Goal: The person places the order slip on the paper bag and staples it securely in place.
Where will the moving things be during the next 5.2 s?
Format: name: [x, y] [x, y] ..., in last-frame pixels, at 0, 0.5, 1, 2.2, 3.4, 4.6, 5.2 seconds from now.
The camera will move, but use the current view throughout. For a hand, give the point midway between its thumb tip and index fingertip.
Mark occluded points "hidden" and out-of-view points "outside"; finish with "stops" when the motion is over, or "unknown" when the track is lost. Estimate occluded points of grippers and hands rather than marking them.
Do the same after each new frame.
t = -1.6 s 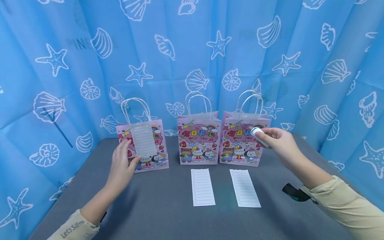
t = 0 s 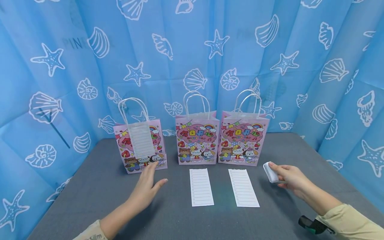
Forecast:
small white stapler: [271, 173] [268, 178] [264, 180] [264, 177] stops
left hand: [167, 170] [172, 174] [177, 178] unknown
right hand: [277, 166] [274, 172] [269, 175] [271, 163] [216, 175] [209, 179] [208, 181]

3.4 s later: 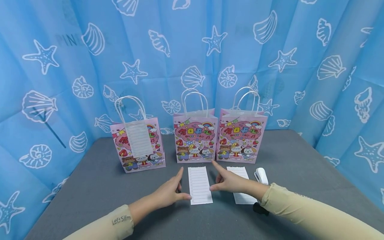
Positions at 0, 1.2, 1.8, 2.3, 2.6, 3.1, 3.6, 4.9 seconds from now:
white lined order slip: [200, 185] [200, 186] [200, 185] [200, 185] [202, 182] [202, 174] [202, 166] [196, 142]
left hand: [191, 182] [194, 178] [195, 179] [197, 182] [198, 180] [197, 174] [197, 166] [191, 116]
right hand: [215, 173] [208, 178] [207, 179] [207, 181] [212, 171] [215, 161] [215, 152] [209, 130]

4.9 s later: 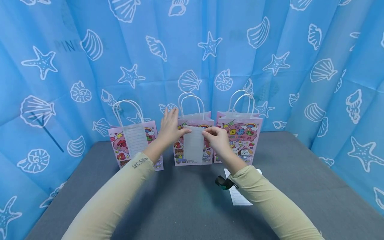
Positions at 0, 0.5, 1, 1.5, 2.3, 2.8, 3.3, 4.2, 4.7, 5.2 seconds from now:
small white stapler: [259, 172] [259, 172] [259, 172] [259, 172] [259, 172] [259, 172] [259, 172] [259, 172] [255, 177] [252, 177]
right hand: [206, 132] [205, 128] [206, 123] [205, 113] [206, 112] [220, 118] [248, 135] [267, 165] [263, 177] [258, 181]

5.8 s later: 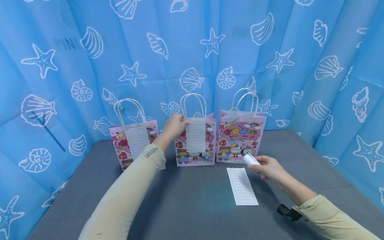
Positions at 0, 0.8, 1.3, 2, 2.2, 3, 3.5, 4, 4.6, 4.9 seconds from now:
small white stapler: [252, 162] [244, 150] [237, 144] [231, 136] [228, 133] [212, 121] [203, 115] [193, 115] [191, 120] [191, 119]
right hand: [255, 164] [247, 150] [242, 140] [233, 134] [231, 132] [213, 121] [204, 116] [195, 117] [193, 124] [193, 123]

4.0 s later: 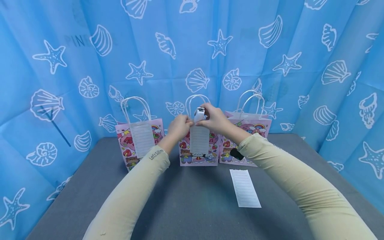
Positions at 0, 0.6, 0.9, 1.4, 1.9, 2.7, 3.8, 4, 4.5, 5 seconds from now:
small white stapler: [200, 115] [197, 120] [198, 119] [197, 119] [197, 119] [197, 120] [258, 117] [266, 122] [282, 132] [285, 143]
left hand: [196, 123] [196, 123] [197, 124] [197, 124] [197, 125] [197, 125] [189, 119] [187, 124] [185, 133] [187, 142]
right hand: [201, 117] [198, 124] [198, 123] [198, 122] [199, 125] [198, 124] [255, 115] [264, 120] [278, 130] [285, 138]

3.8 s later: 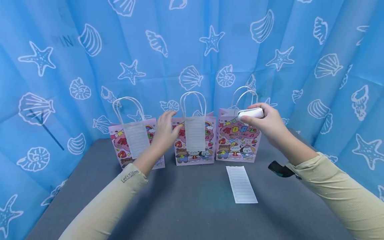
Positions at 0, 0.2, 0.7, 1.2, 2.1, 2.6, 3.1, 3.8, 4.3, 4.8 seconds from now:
small white stapler: [251, 114] [259, 118] [275, 128] [278, 139] [283, 155] [281, 163] [278, 173] [271, 178] stops
left hand: [182, 118] [181, 123] [179, 132] [182, 141] [189, 153] [196, 162] [203, 167] [215, 174] [225, 180] [231, 180]
right hand: [249, 112] [257, 116] [272, 126] [279, 134] [288, 149] [287, 157] [282, 166] [276, 172] [274, 172] unknown

